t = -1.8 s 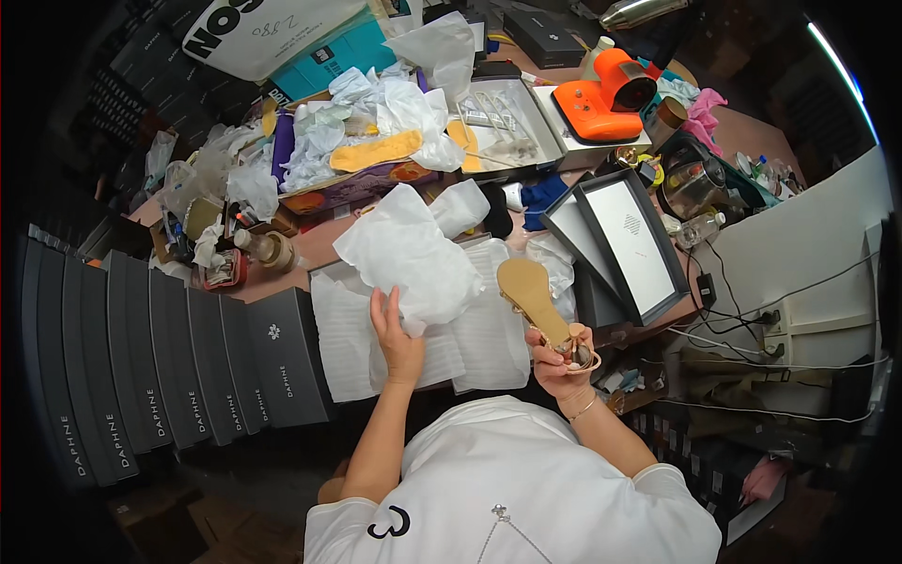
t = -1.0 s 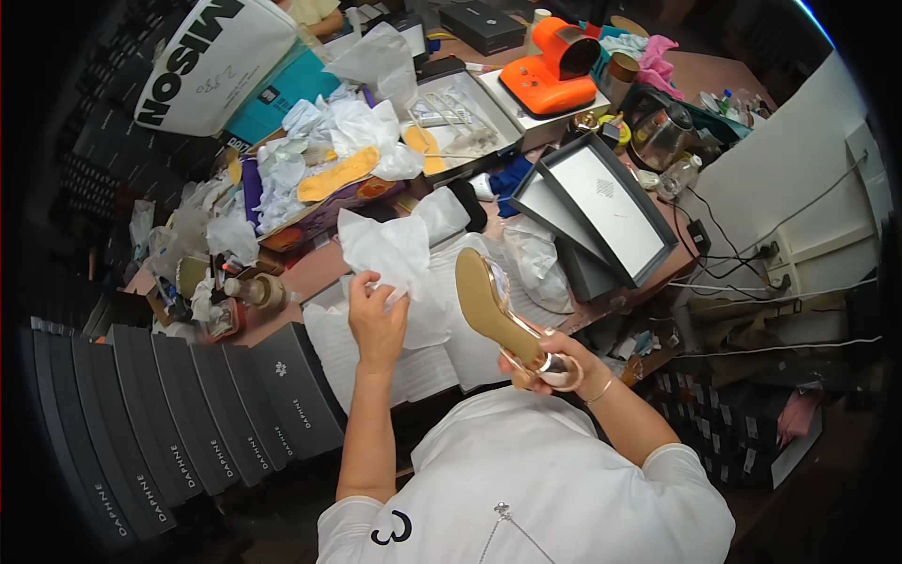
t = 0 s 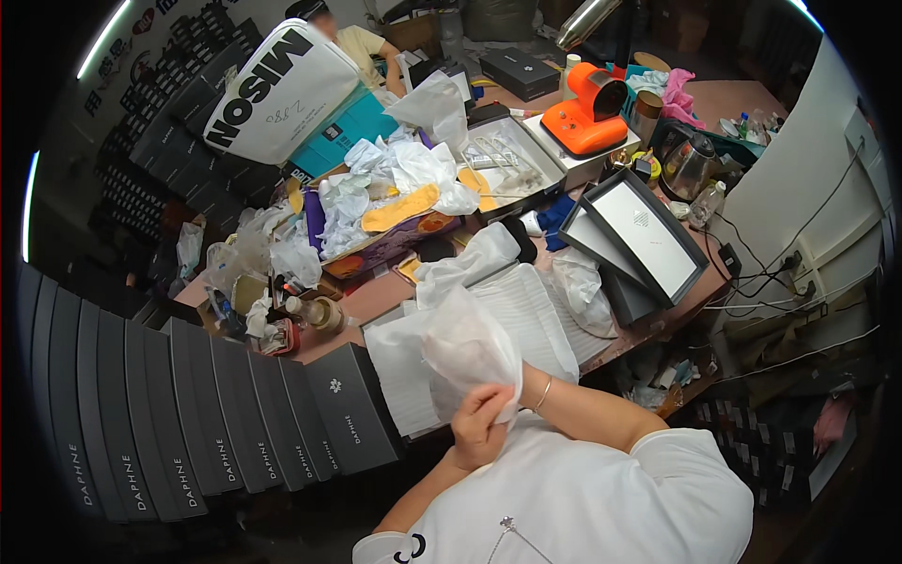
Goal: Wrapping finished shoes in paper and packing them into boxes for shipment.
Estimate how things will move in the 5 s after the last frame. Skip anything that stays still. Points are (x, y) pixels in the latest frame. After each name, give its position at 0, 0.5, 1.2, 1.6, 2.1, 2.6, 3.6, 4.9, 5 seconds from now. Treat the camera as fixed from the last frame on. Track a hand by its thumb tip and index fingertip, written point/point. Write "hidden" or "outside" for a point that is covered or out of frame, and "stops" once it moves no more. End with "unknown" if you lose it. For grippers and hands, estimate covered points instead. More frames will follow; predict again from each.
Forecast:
gold high-heeled sandal: (465, 352) (332, 344) hidden hidden hidden hidden hidden hidden hidden
white tissue shoe bag: (469, 355) (371, 363) (503, 313) (509, 317) (493, 318) hidden hidden hidden hidden
grey shoebox base: (528, 321) (528, 321) (528, 321) (528, 321) (528, 321) (516, 326) (510, 381) (291, 478) (298, 468)
grey DAPHNE shoebox lid: (647, 235) (647, 235) (647, 235) (647, 235) (647, 235) (647, 235) (517, 358) (331, 424) (335, 421)
closed grey DAPHNE shoebox: (350, 409) (350, 409) (350, 409) (350, 409) (350, 409) (350, 409) (350, 409) (367, 477) (369, 482)
white ribbed lining paper: (528, 317) (528, 317) (528, 317) (563, 300) (528, 320) (514, 336) hidden hidden hidden
left hand: (500, 405)/(503, 389) (392, 386)/(380, 364) (528, 338)/(508, 333) (532, 353)/(496, 332) (499, 343)/(492, 338) (481, 357)/(469, 352) (476, 336)/(468, 333) (338, 484)/(340, 473) (344, 478)/(353, 462)
right hand: (449, 355)/(444, 353) (448, 422)/(432, 401) (531, 369)/(539, 335) (569, 339)/(562, 343) (567, 332)/(560, 322) (543, 314)/(541, 280) (543, 356)/(549, 352) (370, 429)/(382, 399) (374, 435)/(379, 400)

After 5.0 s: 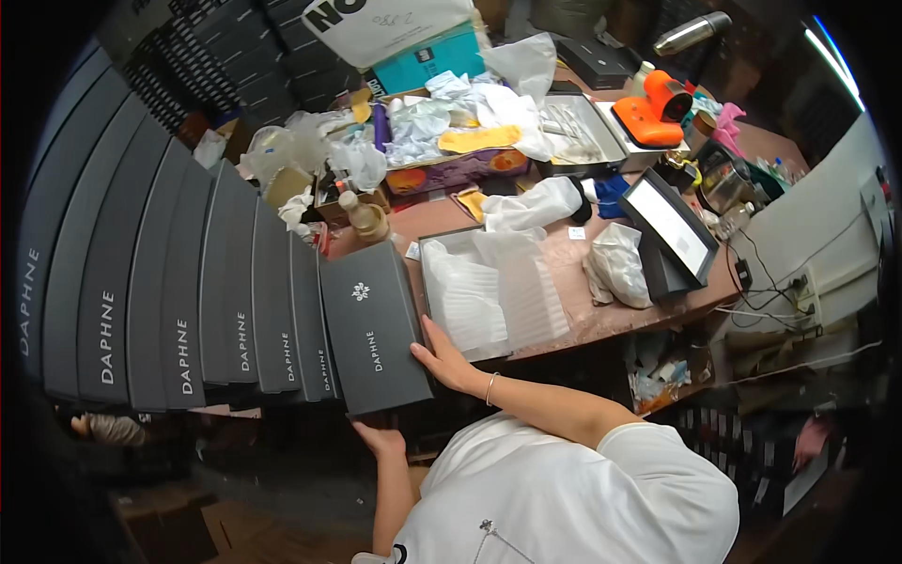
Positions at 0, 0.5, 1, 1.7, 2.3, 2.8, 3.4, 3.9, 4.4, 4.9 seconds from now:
grey shoebox base: (375, 344) (372, 347) (359, 265) (326, 266) (302, 263) (258, 296) (269, 328) (271, 330) (333, 294) (349, 356)
grey DAPHNE shoebox lid: (374, 327) (377, 329) (346, 259) (346, 278) (343, 279) (321, 278) (325, 274) (314, 282) (352, 276) (366, 315)
closed grey DAPHNE shoebox: (378, 413) (381, 392) (387, 362) (389, 375) (387, 370) (384, 353) (386, 345) (388, 342) (403, 361) (409, 389)
small stamp: hidden hidden hidden hidden (305, 237) (324, 293) (343, 350) (333, 284) (320, 231) hidden
left hand: (350, 405)/(361, 390) (378, 401)/(390, 375) (358, 420)/(398, 394) (391, 380)/(369, 372) (391, 366)/(369, 360) (391, 353)/(364, 346) (387, 376)/(340, 381) (371, 389)/(338, 389) (380, 405)/(391, 385) (371, 401)/(380, 365)
right hand: (409, 352)/(419, 317) (403, 408)/(383, 358) (344, 291)/(348, 281) (311, 254)/(314, 258) (314, 229)/(311, 227) (332, 296)/(321, 290) (348, 342)/(338, 335) (336, 271)/(332, 272) (323, 223)/(318, 205) (368, 292)/(364, 299)

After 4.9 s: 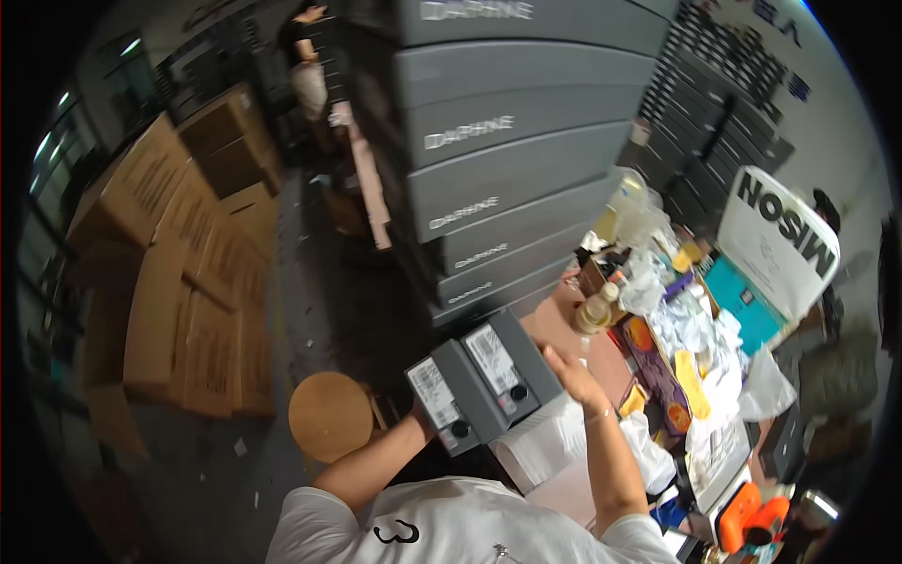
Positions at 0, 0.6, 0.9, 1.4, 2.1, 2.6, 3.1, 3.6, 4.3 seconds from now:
grey shoebox base: (503, 369) (315, 465) (225, 405) (185, 358) (198, 249) (245, 178) (252, 106) (276, 11) (306, 3)
grey DAPHNE shoebox lid: (524, 355) (347, 420) (233, 362) (185, 324) (203, 232) (252, 165) (263, 83) outside outside
closed grey DAPHNE shoebox: (454, 399) (283, 476) (217, 441) (180, 397) (197, 276) (217, 214) (236, 133) (275, 37) (304, 21)
left hand: (436, 368)/(470, 368) (278, 426)/(313, 420) (231, 390)/(256, 382) (196, 349)/(213, 341) (204, 251)/(221, 242) (231, 188)/(250, 181) (243, 124)/(258, 109) (273, 49)/(286, 36) (292, 32)/(295, 29)
right hand: (543, 350)/(531, 343) (316, 494)/(325, 439) (188, 413)/(201, 362) (146, 358)/(168, 319) (169, 317)/(167, 265) (230, 217)/(228, 182) (250, 110)/(249, 86) (274, 15)/outside (312, 4)/outside

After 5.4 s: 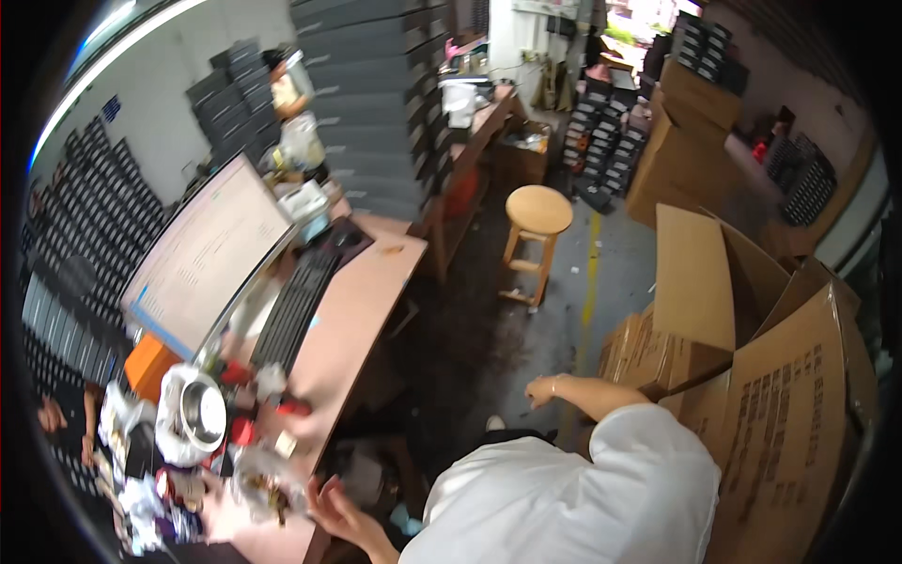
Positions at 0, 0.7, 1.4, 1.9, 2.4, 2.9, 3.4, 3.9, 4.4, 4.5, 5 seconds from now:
grey shoebox base with tissue lining: (450, 116) (450, 116) (450, 116) (450, 116) (447, 117) (436, 136) (438, 137) (440, 119) (437, 131) stops
shoe wrapped in white paper: hidden hidden (469, 96) (469, 96) (469, 96) (465, 111) (467, 106) (444, 107) (431, 145) (433, 145) (435, 111)
left hand: (331, 494)/(312, 483) (559, 241)/(563, 230) (595, 179)/(592, 173) (445, 166)/(436, 175) (443, 132)/(432, 129) (457, 146)/(447, 150) (460, 140)/(450, 143) (428, 122)/(422, 132) (446, 134)/(439, 145) (445, 137)/(440, 143) (440, 111)/(425, 112)
right hand: (536, 406)/(532, 398) (565, 263)/(564, 257) (618, 190)/(616, 187) (588, 149)/(584, 147) (524, 106)/(518, 104) (463, 109)/(461, 108) (464, 103)/(461, 104) (443, 104)/(437, 104) (458, 91)/(455, 92) (455, 94)/(449, 93) (424, 96)/(421, 96)

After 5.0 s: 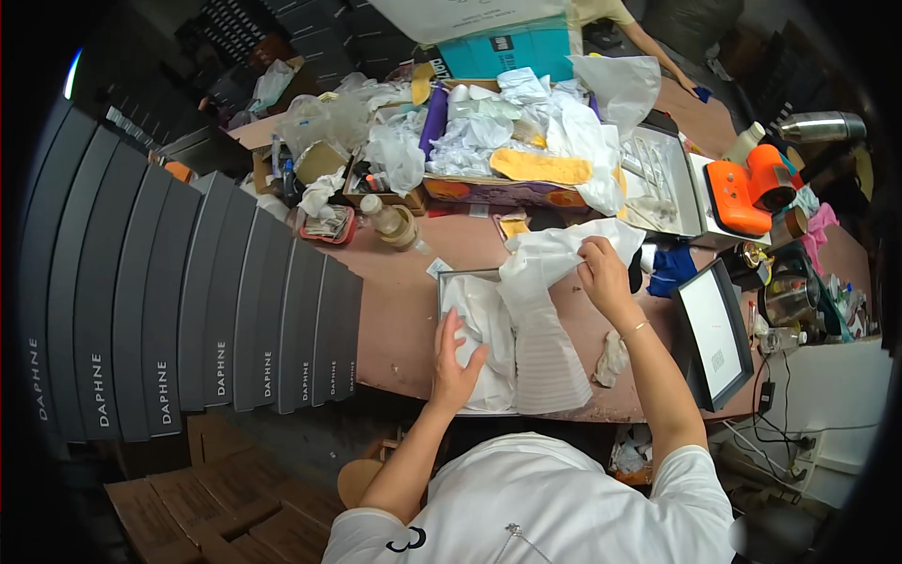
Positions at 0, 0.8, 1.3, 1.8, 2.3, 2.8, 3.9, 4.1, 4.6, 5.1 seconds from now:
grey shoebox base with tissue lining: (476, 343) (476, 343) (476, 343) (459, 338) (492, 373) outside hidden hidden outside outside
grey DAPHNE shoebox lid: (716, 334) (716, 338) (660, 320) (467, 327) (493, 359) outside hidden hidden outside hidden
left hand: (487, 344)/(461, 310) (402, 151)/(407, 163) (425, 241)/(414, 226) (428, 322)/(433, 316) (445, 362)/(463, 361) (631, 558)/(633, 554) outside outside stops
right hand: (579, 267)/(578, 258) (686, 373)/(708, 358) (685, 351)/(705, 323) (496, 338)/(508, 330) (513, 406)/(535, 367) outside unknown

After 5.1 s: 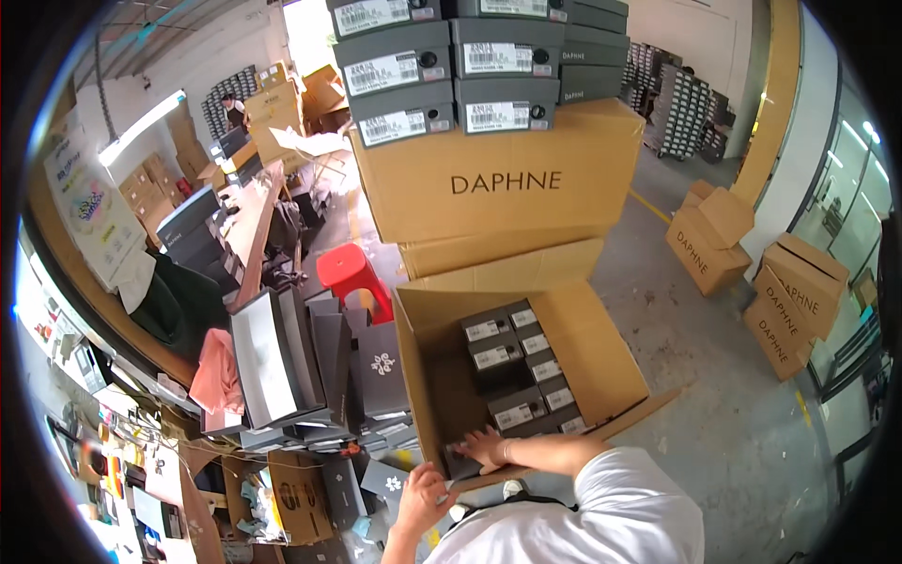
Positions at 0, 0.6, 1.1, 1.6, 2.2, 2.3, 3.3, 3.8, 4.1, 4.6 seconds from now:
grey shoebox base with tissue lining: (462, 460) (475, 446) (475, 446) (475, 446) (475, 446) (475, 446) (475, 446) (475, 446) hidden hidden
pair of grey DAPHNE shoeboxes: (510, 6) (510, 6) (510, 6) outside outside outside (621, 405) (516, 382) (474, 393) (460, 422)
left hand: (455, 495)/(443, 494) (460, 435)/(450, 415) (515, 376)/(505, 359) (481, 414)/(470, 403) (540, 245)/(528, 214) (550, 230)/(537, 199) (556, 399)/(585, 386) (469, 404)/(482, 386) (438, 410)/(447, 391) (432, 441)/(441, 441)
right hand: (486, 473)/(460, 449) (535, 170)/(542, 157) outside outside outside outside (660, 507)/(654, 399) (487, 335)/(478, 330) (436, 333)/(438, 354) (430, 376)/(439, 380)

